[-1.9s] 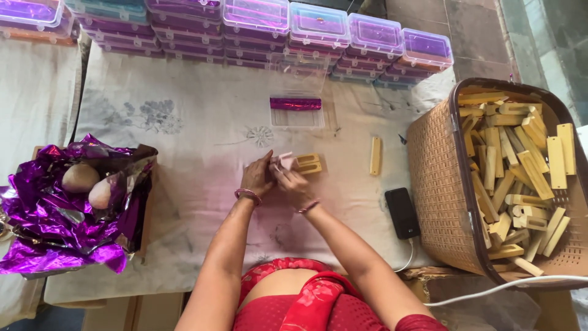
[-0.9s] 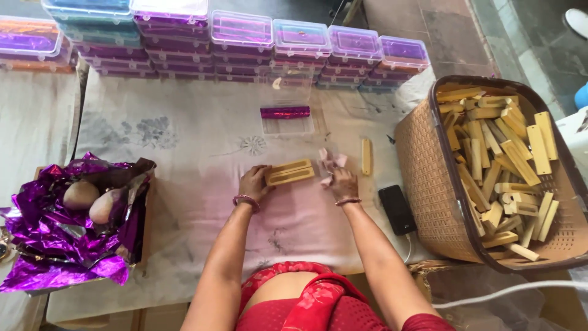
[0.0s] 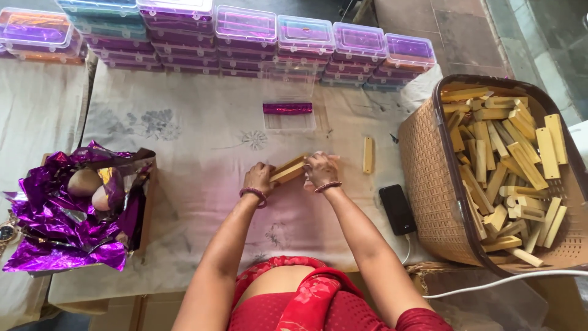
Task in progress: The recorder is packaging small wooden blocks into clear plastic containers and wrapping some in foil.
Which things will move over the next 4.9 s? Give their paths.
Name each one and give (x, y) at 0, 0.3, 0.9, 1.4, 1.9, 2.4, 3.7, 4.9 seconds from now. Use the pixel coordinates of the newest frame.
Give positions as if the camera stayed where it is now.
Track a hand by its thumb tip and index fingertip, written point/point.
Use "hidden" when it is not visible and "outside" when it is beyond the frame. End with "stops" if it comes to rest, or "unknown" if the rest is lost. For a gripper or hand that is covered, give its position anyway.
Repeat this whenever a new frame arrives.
pair of wooden blocks: (290, 170) (284, 173) (291, 174) (294, 174) (297, 174) hidden (295, 175) (269, 183)
pink cloth: (322, 165) (305, 163) (313, 159) (294, 169) (287, 174) (294, 167) (314, 163) (281, 161)
left hand: (279, 183)/(274, 167) (278, 180)/(278, 165) (278, 187)/(275, 171) (270, 187)/(271, 170) (271, 186)/(269, 176) (274, 193)/(269, 179) (287, 185)/(285, 165) (263, 179)/(271, 181)
right hand: (305, 164)/(306, 160) (299, 159)/(300, 152) (318, 151)/(318, 147) (283, 178)/(281, 165) (274, 185)/(271, 179) (280, 183)/(276, 176) (309, 175)/(307, 171) (269, 178)/(271, 155)

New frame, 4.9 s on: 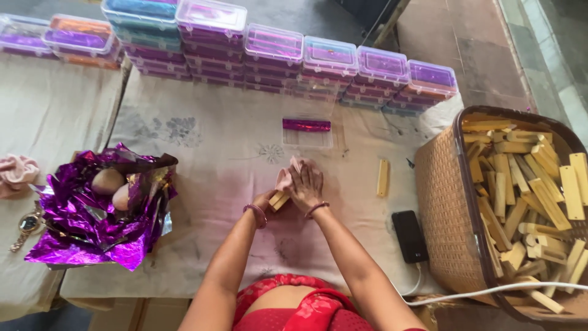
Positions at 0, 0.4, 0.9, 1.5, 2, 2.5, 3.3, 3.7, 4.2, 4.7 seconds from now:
pair of wooden blocks: (283, 195) (284, 191) (285, 186) (290, 168) (304, 159) (282, 156) (317, 187) (319, 199) (306, 193) (310, 174)
pink cloth: (297, 175) (285, 188) (280, 196) (292, 178) (314, 160) (298, 193) (335, 161) (329, 170) (327, 160) (296, 175)
left hand: (278, 190)/(286, 193) (276, 192)/(285, 192) (270, 192)/(278, 194) (286, 183)/(293, 179) (297, 166)/(302, 161) (280, 160)/(272, 151) (307, 189)/(312, 183) (308, 196)/(315, 192) (297, 188)/(309, 186) (286, 178)/(301, 175)
right hand: (284, 191)/(288, 168) (274, 213)/(274, 185) (265, 220)/(265, 196) (291, 184)/(290, 175) (329, 152)/(320, 149) (300, 181)/(299, 169) (343, 160)/(340, 151) (343, 159)/(336, 160) (325, 165)/(332, 147) (281, 198)/(280, 182)

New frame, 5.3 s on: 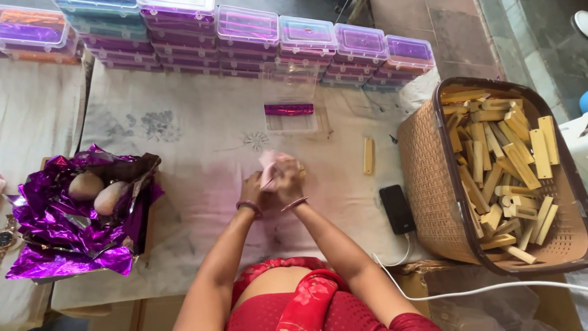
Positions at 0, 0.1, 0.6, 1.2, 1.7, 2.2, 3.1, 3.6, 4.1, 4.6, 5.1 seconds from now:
pair of wooden blocks: (290, 168) (290, 169) (287, 176) (272, 180) (282, 179) (273, 182) (276, 180) (288, 177) (283, 178) (276, 181) (281, 180)
pink cloth: (274, 169) (274, 174) (265, 178) (282, 169) (307, 165) (283, 170) (294, 166) (259, 165) (312, 164) (276, 174) (304, 160)
left hand: (270, 186)/(270, 171) (263, 188)/(262, 173) (258, 191)/(254, 179) (259, 189)/(256, 176) (261, 192)/(256, 178) (260, 193)/(257, 177) (261, 190)/(258, 176) (259, 189)/(256, 179) (264, 191)/(258, 176) (256, 190)/(256, 178) (264, 191)/(260, 178)
right hand: (278, 167)/(281, 157) (275, 173)/(275, 162) (264, 189)/(256, 170) (277, 182)/(275, 167) (306, 169)/(302, 167) (281, 180)/(269, 167) (287, 189)/(284, 165) (268, 182)/(258, 165) (305, 174)/(300, 161) (278, 186)/(267, 170) (300, 173)/(295, 163)

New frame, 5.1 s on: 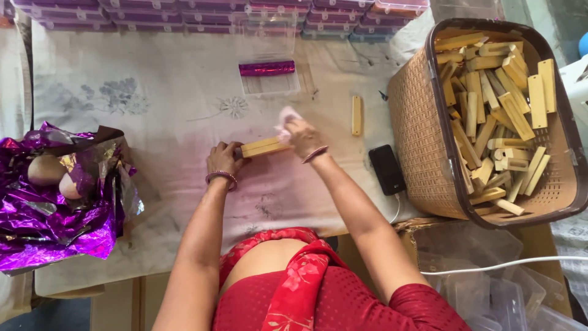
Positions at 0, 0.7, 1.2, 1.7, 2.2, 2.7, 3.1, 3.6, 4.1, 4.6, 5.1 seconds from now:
pair of wooden blocks: (266, 147) (261, 147) (269, 143) (268, 157) (264, 164) (265, 163) (266, 162) (267, 161) (270, 158) (266, 162) (261, 166)
pink cloth: (288, 124) (284, 137) (284, 135) (282, 125) (274, 139) (271, 143) (271, 146) (283, 129) (291, 124) (281, 136) (278, 143)
left hand: (248, 160)/(242, 146) (252, 159)/(244, 141) (264, 144)/(267, 140) (259, 153)/(267, 158) stops
right hand: (285, 138)/(279, 128) (286, 153)/(278, 130) (275, 146)/(279, 132) (272, 136)/(280, 113) (261, 153)/(263, 130) (262, 161)/(258, 139) (260, 161)/(261, 141) (266, 144)/(274, 123) (273, 138)/(282, 117) (267, 148)/(272, 126) (262, 157)/(265, 134)

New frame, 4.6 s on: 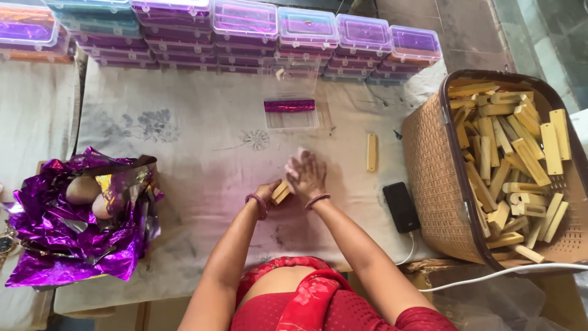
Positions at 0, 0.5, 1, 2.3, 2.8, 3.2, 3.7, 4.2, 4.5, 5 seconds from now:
pair of wooden blocks: (284, 189) (279, 193) hidden (271, 167) (270, 178) stops
pink cloth: (299, 165) (295, 172) (289, 174) (292, 153) (326, 160) stops
silver and brown foil sheet: (129, 179) (129, 179) (129, 179) (129, 179) (129, 179) (129, 179) (115, 182) (122, 176) (128, 175) (185, 151)
left hand: (279, 181)/(286, 188) (279, 182)/(286, 189) (278, 182)/(282, 188) (260, 177)/(257, 163) (262, 202)/(259, 186) (119, 197)/(112, 190) (131, 198)/(118, 186) (126, 199)/(114, 186) (118, 202)/(108, 186) (137, 191)/(114, 178)
right hand: (286, 177)/(292, 156) (281, 185)/(284, 164) (275, 193)/(275, 171) (290, 162)/(284, 145) (297, 155)/(289, 146) (215, 169)/(208, 168) (153, 179)/(122, 173) (158, 184)/(146, 186) (162, 182)/(158, 184) (218, 156)/(216, 155)

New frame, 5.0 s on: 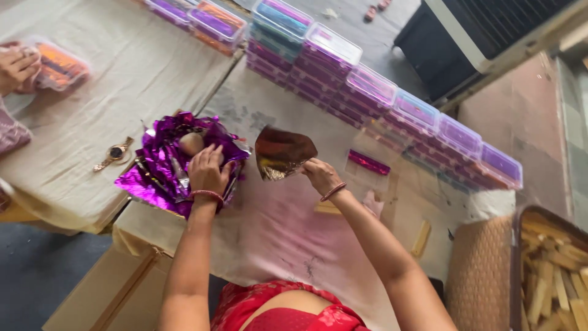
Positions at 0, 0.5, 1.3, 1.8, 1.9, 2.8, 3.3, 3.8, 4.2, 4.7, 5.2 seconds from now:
pair of wooden blocks: (331, 208) (331, 208) (341, 209) (333, 195) (330, 202) (321, 212) (326, 219) (335, 217) (334, 219) (335, 219) (328, 217)
silver and brown foil sheet: (283, 153) (322, 185) (297, 191) (320, 192) stops
left hand: (229, 165)/(221, 146) (315, 190)/(314, 169) (276, 181)/(272, 174) (304, 209)/(305, 182) (303, 214)/(302, 181) (302, 226)/(302, 183) (310, 232)/(320, 201) (312, 224)/(318, 215) (311, 223)/(316, 217) (318, 230)/(317, 217) (318, 220)/(316, 211)
right hand: (304, 169)/(302, 168) (342, 184)/(339, 177) (345, 221)/(349, 208) (336, 209)/(341, 196) (333, 214)/(336, 197) (324, 222)/(324, 205) (320, 240)/(328, 215) (332, 239)/(333, 235) (332, 236)/(335, 231) (336, 228)/(338, 225) (334, 219)/(340, 218)

